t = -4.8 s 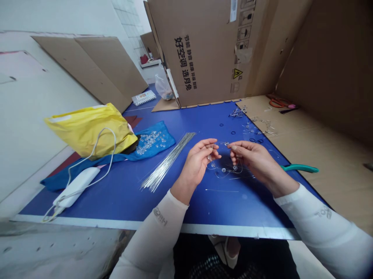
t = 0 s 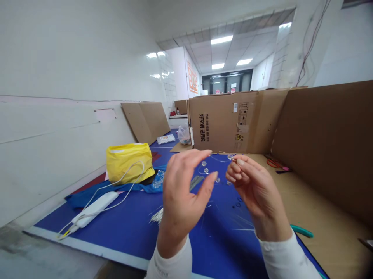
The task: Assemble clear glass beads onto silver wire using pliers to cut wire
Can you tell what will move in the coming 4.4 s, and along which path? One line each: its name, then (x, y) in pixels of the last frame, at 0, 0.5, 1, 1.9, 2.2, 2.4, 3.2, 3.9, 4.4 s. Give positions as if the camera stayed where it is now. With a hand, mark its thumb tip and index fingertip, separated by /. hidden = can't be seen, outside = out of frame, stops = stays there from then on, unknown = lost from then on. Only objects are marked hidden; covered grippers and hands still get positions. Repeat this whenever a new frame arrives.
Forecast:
silver wire strung with clear beads: (217, 170) (224, 193) (218, 194) (229, 188) (226, 189) (225, 186) (225, 178) (227, 186) (225, 189)
left hand: (212, 172)/(213, 157) (220, 168)/(222, 167) (217, 163)/(218, 167) (224, 162)/(229, 163) (222, 161)/(227, 166) (223, 163)/(227, 163) (225, 170)/(229, 165) (229, 168)/(229, 161) (226, 163)/(225, 168)
right hand: (237, 160)/(235, 160) (230, 170)/(225, 169) (228, 167)/(223, 173) (235, 164)/(237, 174) (233, 166)/(235, 175) (234, 168)/(233, 172) (238, 175)/(235, 173) (237, 170)/(238, 176) (231, 170)/(233, 175)

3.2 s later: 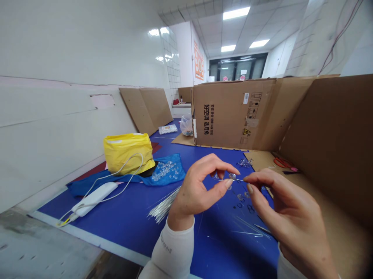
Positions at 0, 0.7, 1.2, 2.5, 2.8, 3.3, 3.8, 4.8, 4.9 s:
silver wire strung with clear beads: (233, 190) (233, 198) (231, 201) (226, 193) (227, 192) (228, 191) (226, 189) (227, 186) (227, 184)
left hand: (233, 180)/(239, 174) (237, 177)/(239, 169) (234, 171)/(233, 176) (225, 160)/(224, 166) (225, 161)/(227, 164) (226, 161)/(228, 164) (220, 158)/(224, 160) (227, 166)/(225, 171) (226, 165)/(224, 171)
right hand: (248, 187)/(245, 185) (248, 179)/(247, 186) (240, 178)/(241, 183) (244, 171)/(240, 180) (243, 171)/(243, 180) (245, 171)/(244, 180) (241, 172)/(239, 181) (245, 175)/(240, 175) (243, 176)/(239, 175)

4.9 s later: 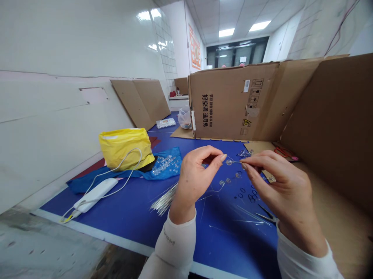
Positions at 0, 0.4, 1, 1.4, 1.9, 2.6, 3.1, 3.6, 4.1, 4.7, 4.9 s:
silver wire strung with clear beads: (228, 176) (226, 173) (225, 180) (225, 178) (224, 178) (225, 180) (226, 177) (229, 171) (229, 170) (232, 166) (231, 166)
left hand: (226, 156)/(225, 162) (226, 153)/(224, 159) (225, 156)/(222, 163) (225, 155)/(222, 165) (223, 153)/(219, 161) (224, 152)/(227, 159) (225, 161)/(229, 156) (226, 158)/(230, 153) (229, 160)/(230, 158) (227, 157)/(228, 151) (226, 157)/(228, 154)
right hand: (245, 167)/(240, 166) (242, 168)/(238, 168) (240, 169)/(237, 172) (242, 168)/(240, 171) (240, 167)/(237, 166) (237, 166)/(235, 169) (240, 165)/(238, 166) (242, 163)/(240, 162) (238, 166)/(237, 167) (245, 156)/(245, 157) (245, 156)/(244, 158)

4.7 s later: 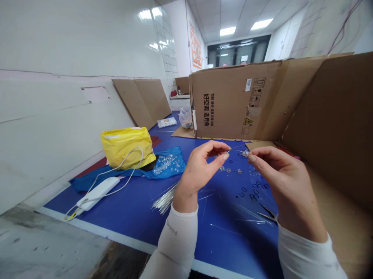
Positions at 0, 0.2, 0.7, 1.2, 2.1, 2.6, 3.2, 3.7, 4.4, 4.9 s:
silver wire strung with clear beads: (234, 164) (234, 165) (235, 169) (235, 171) (235, 177) (234, 181) (233, 181) (233, 180) (234, 181) (234, 175)
left hand: (230, 155)/(230, 150) (229, 156)/(230, 153) (229, 158)/(228, 159) (228, 157)/(228, 158) (228, 161)/(229, 165) (226, 160)/(227, 164) (225, 159)/(226, 163) (226, 159)/(228, 160) (227, 159)/(228, 160) (227, 157)/(226, 156)
right hand: (247, 155)/(247, 156) (248, 155)/(247, 157) (248, 157)/(246, 154) (248, 156)/(246, 154) (249, 160)/(246, 159) (249, 166)/(239, 162) (245, 160)/(242, 158) (245, 158)/(243, 155) (247, 158)/(245, 155) (246, 156)/(246, 157)

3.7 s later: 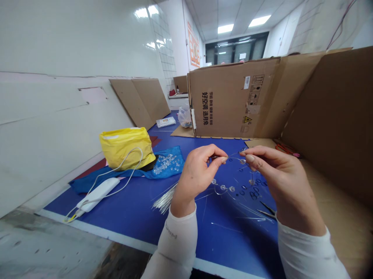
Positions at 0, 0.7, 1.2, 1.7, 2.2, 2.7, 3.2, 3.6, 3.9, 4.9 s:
left hand: (225, 158)/(227, 159) (226, 157)/(227, 159) (226, 155)/(225, 154) (223, 149)/(219, 152) (228, 152)/(226, 156) (229, 154)/(228, 159) (228, 155)/(228, 160) (227, 152)/(227, 156) (226, 150)/(228, 159) (226, 147)/(226, 151)
right hand: (244, 156)/(242, 153) (246, 156)/(244, 153) (245, 154)/(245, 155) (245, 156)/(243, 155) (238, 160)/(234, 158) (238, 158)/(235, 160) (236, 160)/(232, 161) (236, 160)/(234, 161) (238, 157)/(236, 162) (237, 158)/(233, 160)

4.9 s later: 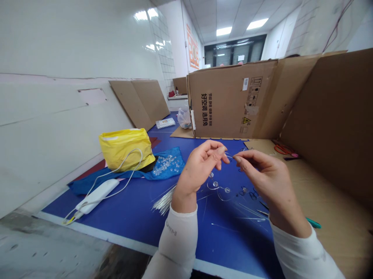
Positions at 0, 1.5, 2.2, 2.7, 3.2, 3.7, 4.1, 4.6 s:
right hand: (236, 158)/(233, 160) (241, 155)/(238, 154) (245, 151)/(244, 151) (244, 153)/(243, 151) (245, 153)/(242, 151) (245, 154)/(243, 153) (244, 154)/(242, 153) (244, 155)/(241, 155)

